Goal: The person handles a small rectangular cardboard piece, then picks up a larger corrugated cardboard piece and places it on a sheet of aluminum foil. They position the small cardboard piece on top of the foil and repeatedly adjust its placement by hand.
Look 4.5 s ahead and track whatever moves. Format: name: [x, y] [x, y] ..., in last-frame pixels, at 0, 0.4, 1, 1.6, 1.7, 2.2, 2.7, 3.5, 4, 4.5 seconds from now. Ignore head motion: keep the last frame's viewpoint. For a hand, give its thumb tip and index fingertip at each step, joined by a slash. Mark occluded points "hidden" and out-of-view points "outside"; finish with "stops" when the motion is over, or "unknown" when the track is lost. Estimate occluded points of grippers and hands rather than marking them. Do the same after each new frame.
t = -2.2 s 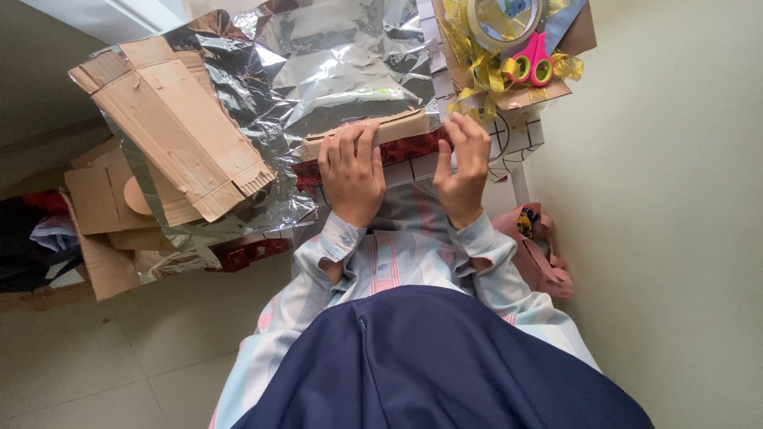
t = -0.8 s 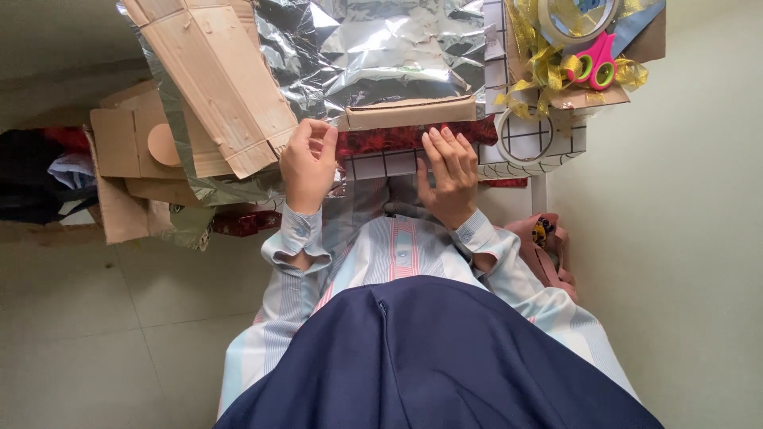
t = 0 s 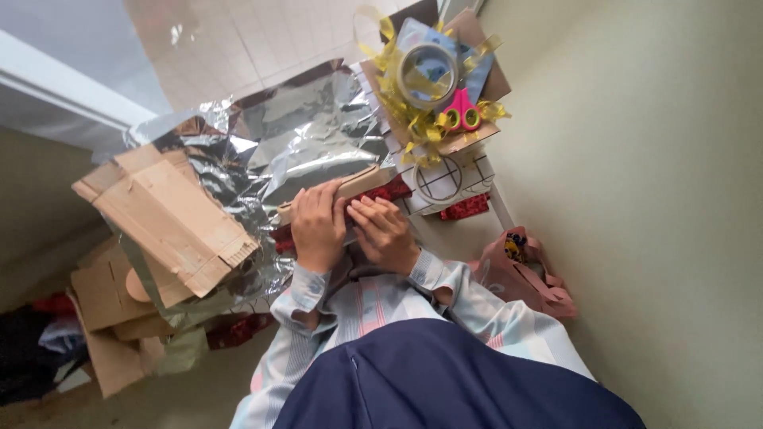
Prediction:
left hand: [345, 199]/[339, 182] [343, 200]/[339, 184] [343, 200]/[338, 185] [344, 200]/[338, 185] [344, 200]/[339, 186] [345, 197]/[340, 182] [324, 206]/[323, 186] [330, 206]/[326, 191] stops
right hand: [354, 227]/[347, 209] [433, 183]/[430, 175] [462, 156]/[459, 161] [461, 162]/[459, 160] [459, 165]/[456, 160] [347, 199]/[344, 165] [343, 201]/[335, 167] [343, 201]/[336, 170] [340, 203]/[338, 203] [344, 204]/[342, 206]

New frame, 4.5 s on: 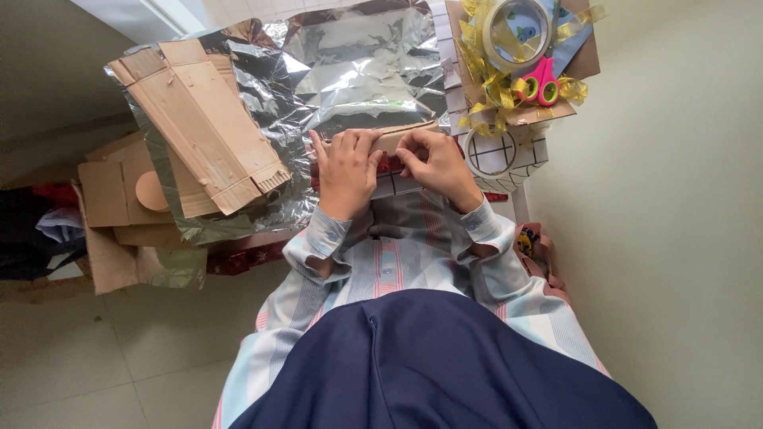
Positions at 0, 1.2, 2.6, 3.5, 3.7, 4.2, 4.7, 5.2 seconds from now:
right hand: [400, 152]/[397, 154] [397, 145]/[394, 150] [388, 144]/[397, 149] [403, 141]/[396, 132] [389, 124]/[396, 126] [399, 168]/[389, 154] [403, 164]/[389, 150] [406, 163]/[391, 149]

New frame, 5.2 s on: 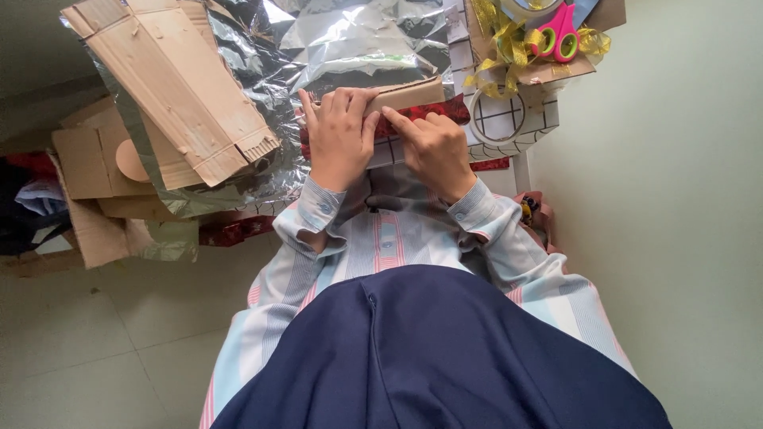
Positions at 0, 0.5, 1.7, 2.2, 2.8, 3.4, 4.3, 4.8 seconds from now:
small rectangular cardboard piece: [379, 99] [379, 98] [378, 98] [378, 99] [378, 100] [379, 113] stops
left hand: [377, 111]/[375, 93] [375, 111]/[375, 92] [372, 110]/[372, 92] [372, 112]/[372, 95] [372, 110]/[375, 94] [374, 126]/[375, 109] stops
right hand: [404, 127]/[387, 111] [405, 129]/[387, 111] [406, 123]/[387, 98] [407, 131]/[387, 115] [400, 134]/[388, 115] [398, 141]/[387, 132] [396, 141]/[387, 125] [397, 145]/[388, 135]

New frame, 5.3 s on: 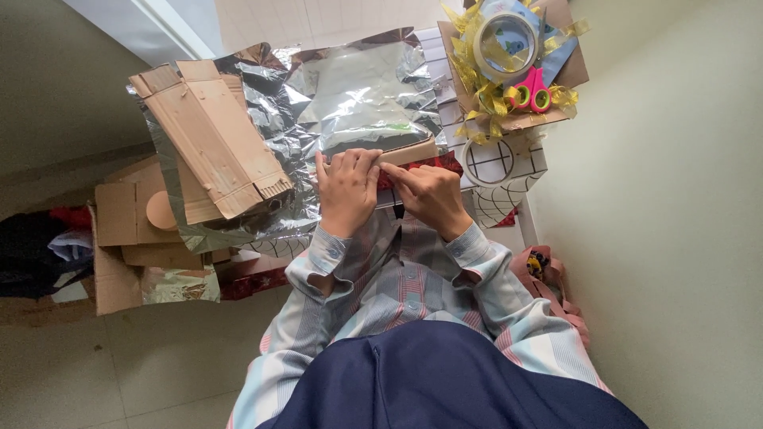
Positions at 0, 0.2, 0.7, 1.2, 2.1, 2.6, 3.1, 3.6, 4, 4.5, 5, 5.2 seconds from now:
left hand: [376, 165]/[380, 152] [376, 166]/[382, 154] [377, 168]/[381, 153] [395, 202]/[391, 177] [341, 190]/[318, 167] [340, 187]/[325, 190] [327, 187]/[326, 189] [325, 190]/[328, 193] [335, 190]/[333, 196] [334, 188]/[332, 193] [325, 193]/[326, 193] [333, 195]/[332, 193]
right hand: [394, 176]/[384, 167] [399, 179]/[390, 169] [399, 173]/[389, 159] [394, 194]/[390, 179] [429, 169]/[443, 135] [428, 171]/[440, 153] [428, 170]/[443, 160] [431, 174]/[453, 158] [440, 162]/[453, 159] [439, 163]/[450, 149] [444, 164]/[456, 151] [446, 166]/[453, 156]

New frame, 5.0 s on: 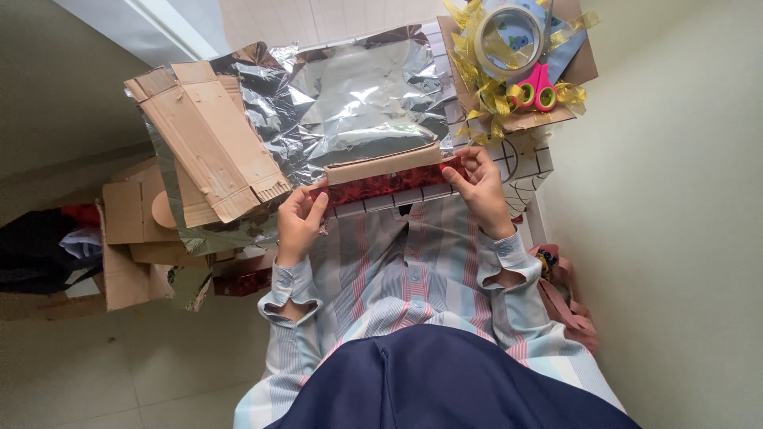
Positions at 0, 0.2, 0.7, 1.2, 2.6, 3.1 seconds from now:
silver foil sheet with red patterned back: [372, 104] [370, 105] [373, 105] [372, 106] [367, 120] [368, 118]
left hand: [324, 197]/[325, 196] [330, 199]/[330, 197] [329, 193]/[326, 198] [327, 193]/[327, 194] [329, 68]/[334, 66] [308, 44]/[317, 44]
right hand: [445, 168]/[457, 154] [447, 170]/[455, 159] [454, 166]/[456, 170] [455, 163]/[456, 160] [393, 57]/[396, 54] [398, 30]/[398, 42]

